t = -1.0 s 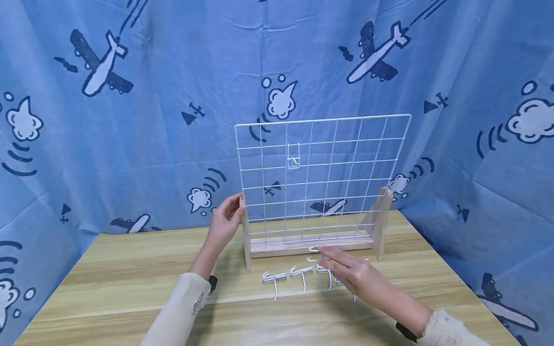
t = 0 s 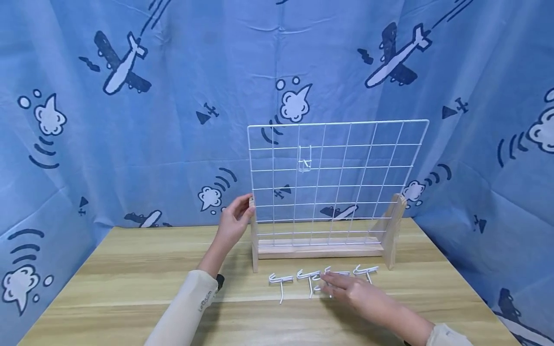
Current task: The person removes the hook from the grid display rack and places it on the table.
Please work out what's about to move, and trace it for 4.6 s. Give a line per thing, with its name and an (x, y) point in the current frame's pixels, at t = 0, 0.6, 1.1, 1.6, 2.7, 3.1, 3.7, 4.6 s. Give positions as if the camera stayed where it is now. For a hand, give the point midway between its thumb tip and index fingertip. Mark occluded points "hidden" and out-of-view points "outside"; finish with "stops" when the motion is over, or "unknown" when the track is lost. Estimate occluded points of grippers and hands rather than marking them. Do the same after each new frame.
right hand: (334, 289) (335, 293) (335, 296) (331, 302) (335, 290) (330, 263) (333, 213) (320, 172)

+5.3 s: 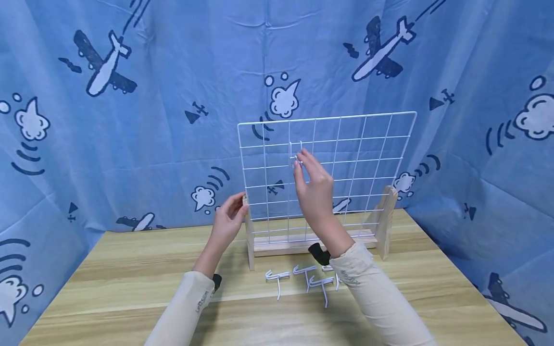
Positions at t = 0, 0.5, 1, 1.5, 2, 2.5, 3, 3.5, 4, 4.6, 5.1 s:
white metal display hook: (296, 157) (297, 155) (301, 152) (304, 149) (307, 160) (306, 170) (303, 186) (301, 205) (298, 229) (293, 257) (290, 273)
right hand: (305, 159) (306, 158) (309, 155) (314, 154) (317, 165) (318, 178) (316, 195) (314, 214) (312, 239) (304, 270) (304, 283)

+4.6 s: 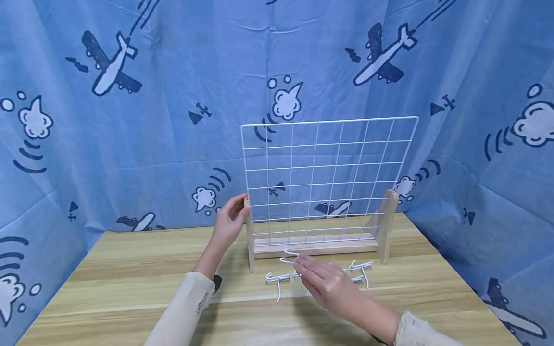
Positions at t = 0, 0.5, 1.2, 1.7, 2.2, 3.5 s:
white metal display hook: (293, 258) (290, 273) (289, 281) (289, 285) (290, 287) (290, 291)
right hand: (305, 270) (304, 283) (305, 290) (306, 292) (308, 297) (307, 306)

